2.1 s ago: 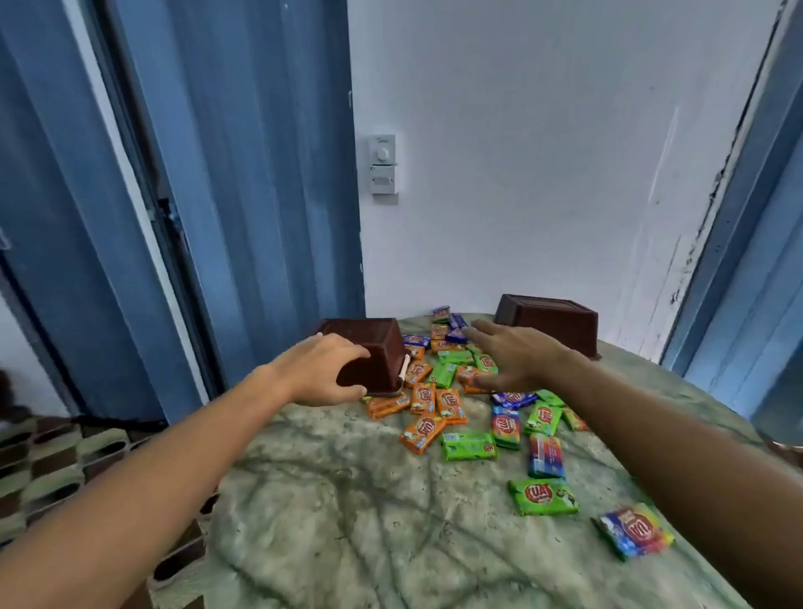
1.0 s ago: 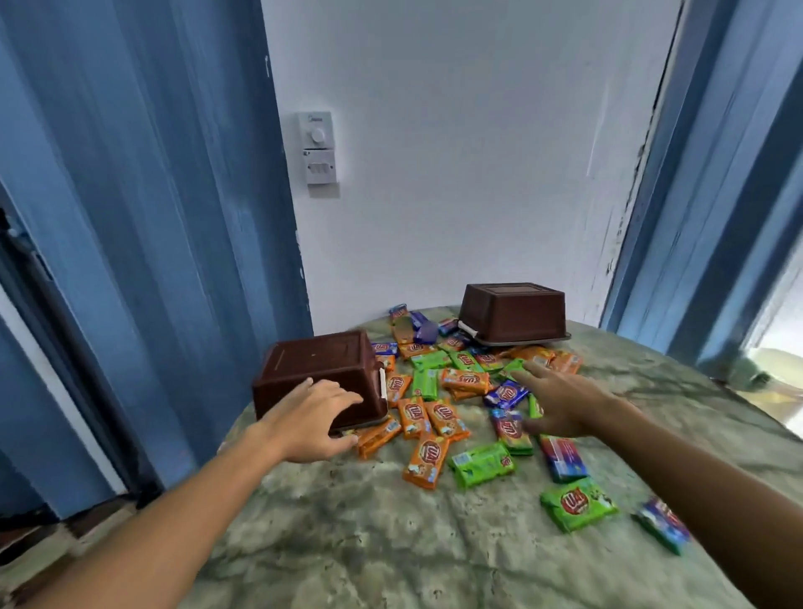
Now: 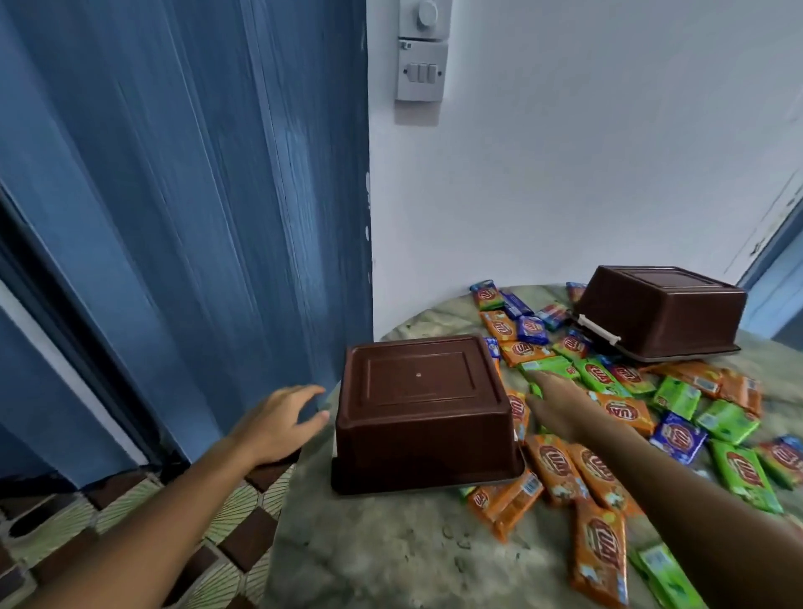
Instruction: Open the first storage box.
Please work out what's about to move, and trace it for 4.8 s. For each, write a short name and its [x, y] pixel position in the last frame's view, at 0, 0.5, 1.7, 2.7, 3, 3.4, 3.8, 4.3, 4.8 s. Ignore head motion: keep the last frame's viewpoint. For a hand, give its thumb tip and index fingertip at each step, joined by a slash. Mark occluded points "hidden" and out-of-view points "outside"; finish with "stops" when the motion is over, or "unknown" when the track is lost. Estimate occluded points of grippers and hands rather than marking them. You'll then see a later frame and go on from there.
brown storage box: [424, 414] [425, 412] outside outside outside outside stops
gray box lid: [427, 486] [428, 483] [584, 504] outside outside outside outside stops
left hand: [327, 409]/[322, 386] [337, 341]/[354, 373] [479, 414]/[501, 404] outside outside outside outside outside outside
right hand: [525, 393]/[525, 368] [489, 325]/[476, 362] [756, 523]/[743, 490] outside outside outside outside outside outside

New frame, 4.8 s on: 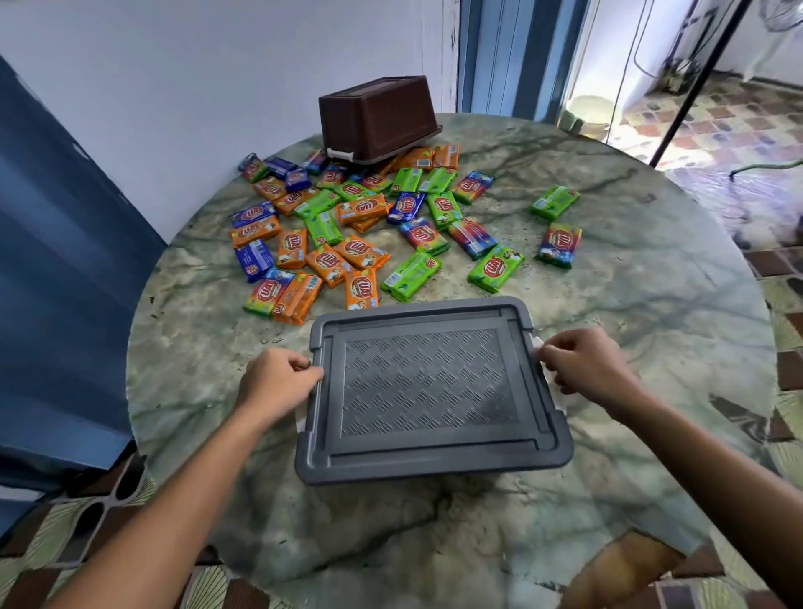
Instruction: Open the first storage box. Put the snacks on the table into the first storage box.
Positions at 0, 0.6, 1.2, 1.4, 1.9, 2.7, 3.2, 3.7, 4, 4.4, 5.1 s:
brown storage box: [429, 412] [429, 412] [429, 412] [429, 412] [429, 412] [427, 368] stops
gray box lid: [427, 387] [414, 339] [150, 369] [185, 416] [209, 407] stops
orange snack packet: [361, 289] [361, 289] [361, 289] [361, 289] [361, 289] [361, 289] [368, 280] [376, 277] [371, 222] [386, 293] [397, 344]
green snack packet: [410, 274] [410, 274] [410, 274] [410, 274] [410, 274] [410, 274] [410, 274] [402, 287] [417, 232] [439, 296] [431, 348]
left hand: [319, 371]/[311, 382] [301, 330]/[302, 323] [49, 409]/[39, 405] [106, 456]/[98, 453] [151, 367]/[145, 360] [354, 302]/[362, 297] [377, 288]/[350, 275] [385, 297]/[351, 258] [372, 255]/[359, 214] [374, 324]/[382, 276] [364, 347]/[375, 342]
right hand: [538, 350]/[541, 367] [530, 327]/[533, 325] [245, 309]/[252, 304] [254, 363]/[261, 357] [281, 304]/[293, 296] [500, 291]/[491, 288] [423, 263]/[403, 248] [412, 286]/[400, 264] [422, 248]/[418, 211] [450, 314]/[444, 279] [455, 330]/[448, 333]

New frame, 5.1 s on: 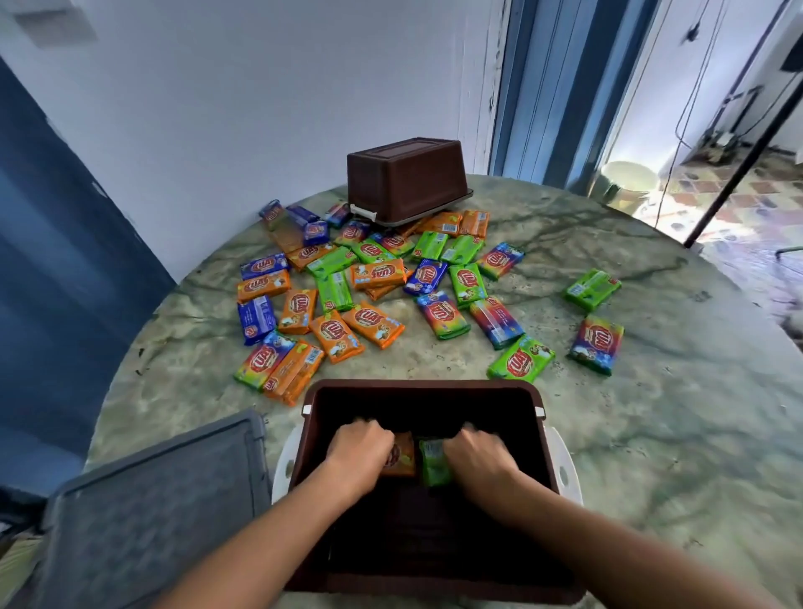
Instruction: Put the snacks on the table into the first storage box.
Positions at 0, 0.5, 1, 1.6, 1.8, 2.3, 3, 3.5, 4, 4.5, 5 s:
brown storage box: [429, 490] [429, 490] [429, 490] [429, 490] [429, 490] [429, 490] [429, 490] [421, 475] [564, 483] [557, 479] [557, 479]
orange snack packet: [397, 455] [349, 440] [349, 440] [349, 440] [349, 440] [399, 454] [399, 453] [514, 438] stops
green snack packet: [437, 461] [460, 463] [460, 463] [460, 463] [457, 461] [449, 456] [437, 461] [599, 447] stops
orange snack packet: [335, 335] [335, 335] [351, 347] [368, 337] [384, 443] [372, 515] stops
orange snack packet: [374, 325] [374, 325] [372, 321] [426, 340] [448, 468] [458, 523] stops
green snack packet: [521, 360] [521, 360] [521, 360] [521, 360] [521, 360] [521, 360] [521, 360] [521, 360] [521, 360] [534, 357] [559, 341]
rainbow snack packet: [596, 344] [596, 344] [596, 344] [596, 344] [596, 344] [596, 344] [596, 344] [596, 344] [596, 344] [589, 352] [645, 334]
left hand: [357, 454]/[371, 447] [316, 330]/[328, 319] [333, 338]/[356, 316] [353, 360]/[363, 323] [369, 472]/[366, 426] [385, 505]/[391, 456] [412, 461]/[432, 419] [412, 399]/[422, 398] [554, 393]/[558, 386] [539, 375]/[517, 340] [557, 370]/[566, 316]
right hand: [467, 450]/[458, 447] [385, 311]/[382, 315] [371, 338]/[377, 311] [436, 369]/[424, 313] [473, 487]/[441, 429] [464, 508]/[447, 464] [434, 463]/[434, 431] [523, 403]/[512, 398] [653, 404]/[670, 396] [606, 349]/[578, 328] [659, 366]/[654, 326]

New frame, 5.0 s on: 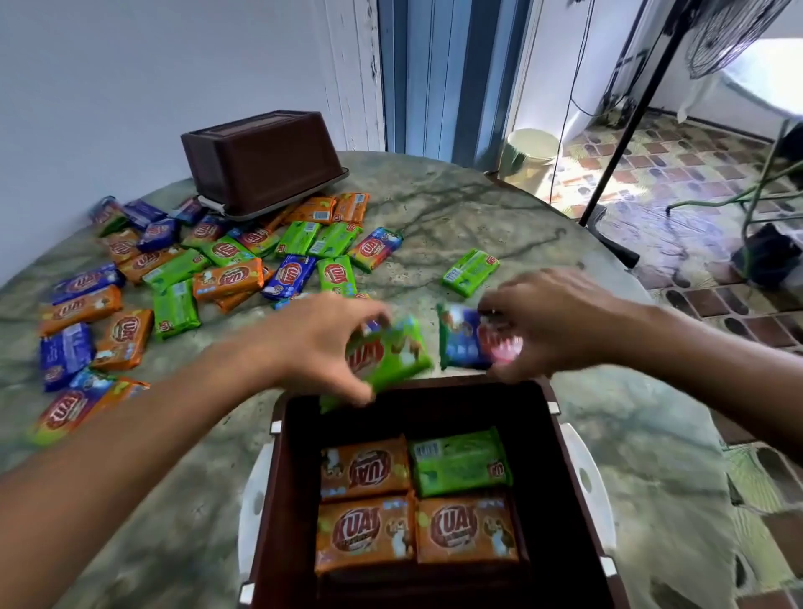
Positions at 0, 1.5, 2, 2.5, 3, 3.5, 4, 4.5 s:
brown storage box: [424, 502] [317, 460] [314, 451] stops
green snack packet: [379, 359] [241, 426] stops
rainbow snack packet: [477, 338] [338, 415] stops
rainbow snack packet: [303, 320] [303, 320] [307, 327] [308, 334] [259, 470] [270, 481] [263, 482] [254, 486]
rainbow snack packet: [362, 318] [362, 318] [370, 325] [380, 314] [358, 475] [355, 473] [353, 466] [372, 462]
left hand: [375, 397]/[394, 324] [239, 382]/[251, 372] [279, 328]/[305, 309] [294, 350]/[308, 314] [250, 510]/[256, 448] [277, 494]/[298, 415] [264, 508]/[297, 398] [267, 507]/[294, 398]
right hand: [489, 377]/[491, 325] [339, 370]/[340, 356] [345, 313]/[348, 298] [355, 320]/[368, 290] [330, 495]/[329, 447] [340, 460]/[340, 415] [334, 484]/[324, 410] [353, 415]/[357, 414]

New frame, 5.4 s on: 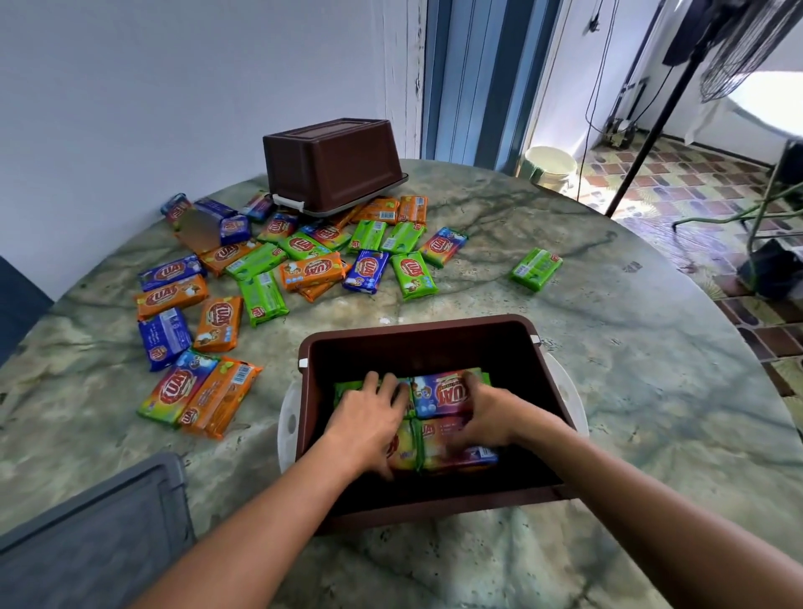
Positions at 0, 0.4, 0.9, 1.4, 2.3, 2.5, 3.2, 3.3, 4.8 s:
brown storage box: [429, 422] [429, 422] [429, 422] [403, 416] [276, 365] stops
rainbow snack packet: [445, 393] [440, 390] [419, 404] [419, 404] [419, 404] [419, 404] [419, 404] hidden hidden
rainbow snack packet: [398, 446] [398, 446] [278, 499] stops
rainbow snack packet: [178, 385] [178, 385] [178, 385] [178, 385] [190, 371] [194, 376] [253, 400] [280, 427] [219, 343]
orange snack packet: [220, 397] [220, 397] [220, 397] [220, 397] [211, 392] [221, 398] [332, 380] [339, 405] [303, 334]
left hand: [392, 472]/[404, 374] [386, 456]/[403, 372] [351, 338]/[348, 326] [262, 384]/[279, 395] [187, 392]/[193, 362] [190, 396]/[188, 370] [238, 452]/[264, 373] [266, 470]/[287, 394] [188, 285]/[189, 307]
right hand: [438, 451]/[460, 383] [427, 412]/[457, 377] [531, 316]/[533, 310] [479, 328]/[473, 366] [235, 377]/[199, 367] [243, 384]/[197, 364] [348, 401]/[357, 355] [351, 418]/[358, 379] [330, 255]/[350, 265]

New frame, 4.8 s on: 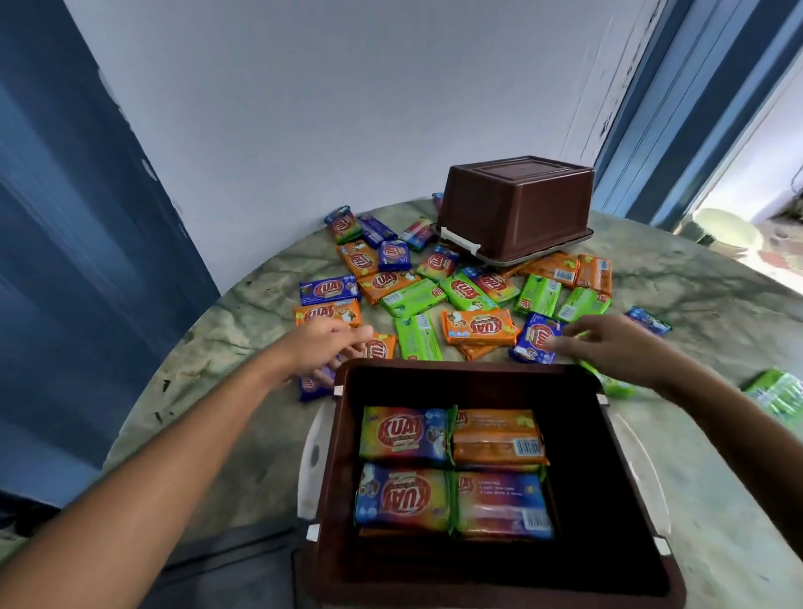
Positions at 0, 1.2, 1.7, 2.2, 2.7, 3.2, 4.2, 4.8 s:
brown storage box: [483, 483] [483, 483] [483, 483] [483, 483] [483, 483] [483, 483] [460, 451] [444, 446]
orange snack packet: [379, 347] [430, 466] [422, 486] [421, 483] [422, 484] [427, 480] [386, 460] [386, 460]
green snack packet: [418, 338] [504, 478] [475, 489] [467, 481] [465, 482] [466, 483] [480, 470] [480, 470]
left hand: [371, 331]/[364, 352] [426, 523]/[459, 453] [414, 502]/[445, 466] [425, 515]/[450, 445] [418, 523]/[457, 416] [450, 521]/[462, 424] [328, 377]/[338, 386] [284, 341]/[291, 335]
right hand: [542, 338]/[557, 351] [538, 514]/[483, 438] [511, 512]/[483, 444] [488, 523]/[490, 419] [484, 464]/[479, 402] [483, 533]/[473, 419] [561, 390]/[550, 408] [526, 319]/[539, 302]

